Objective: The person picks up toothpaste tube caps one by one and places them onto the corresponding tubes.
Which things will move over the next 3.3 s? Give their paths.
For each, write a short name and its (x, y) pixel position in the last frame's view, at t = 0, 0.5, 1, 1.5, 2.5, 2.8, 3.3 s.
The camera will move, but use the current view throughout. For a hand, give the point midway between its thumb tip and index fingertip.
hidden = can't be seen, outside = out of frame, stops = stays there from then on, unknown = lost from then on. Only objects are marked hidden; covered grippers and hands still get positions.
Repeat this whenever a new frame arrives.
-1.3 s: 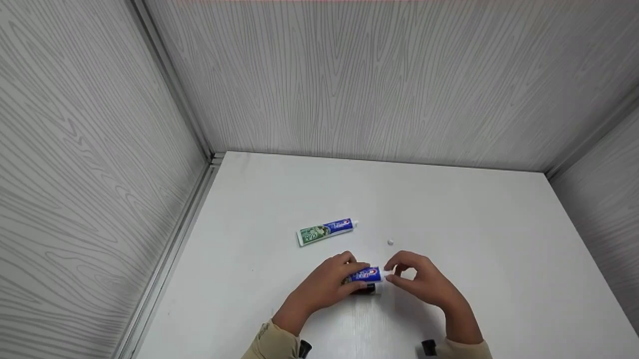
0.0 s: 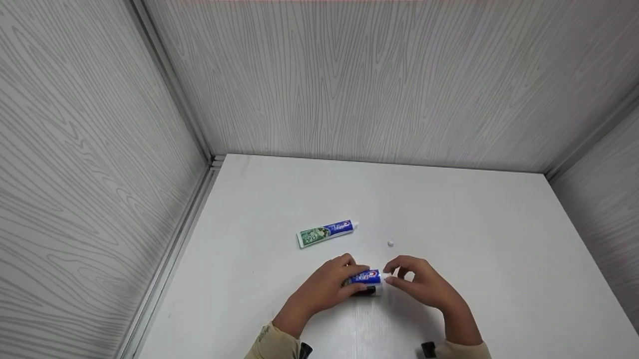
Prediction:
blue and green toothpaste tube: (356, 278) (355, 278) (351, 276) (346, 274) (341, 272) stops
small white toothpaste cap: (386, 275) (386, 275) (382, 273) (377, 271) (370, 273) stops
left hand: (364, 273) (364, 272) (360, 270) (354, 267) (345, 263) (347, 262) (347, 258)
right hand: (380, 271) (380, 271) (380, 268) (378, 267) (378, 267) (378, 266) (388, 252)

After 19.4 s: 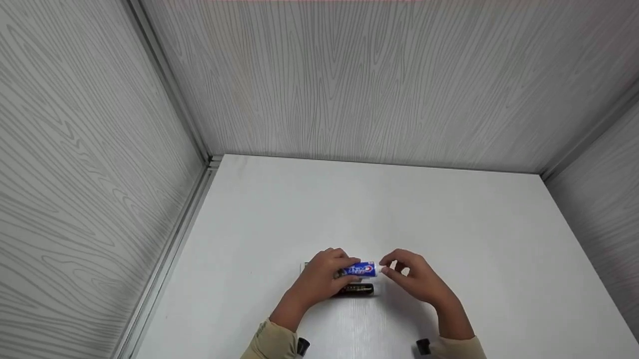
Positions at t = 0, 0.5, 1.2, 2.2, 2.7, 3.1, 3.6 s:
blue and green toothpaste tube: (350, 269) (350, 269) (350, 270) (342, 261) (337, 251) (331, 247) (331, 248)
small white toothpaste cap: (381, 268) (382, 268) (381, 269) (374, 258) (366, 251) (361, 246) (359, 249)
left hand: (356, 265) (356, 265) (355, 265) (348, 255) (342, 246) (337, 242) (335, 241)

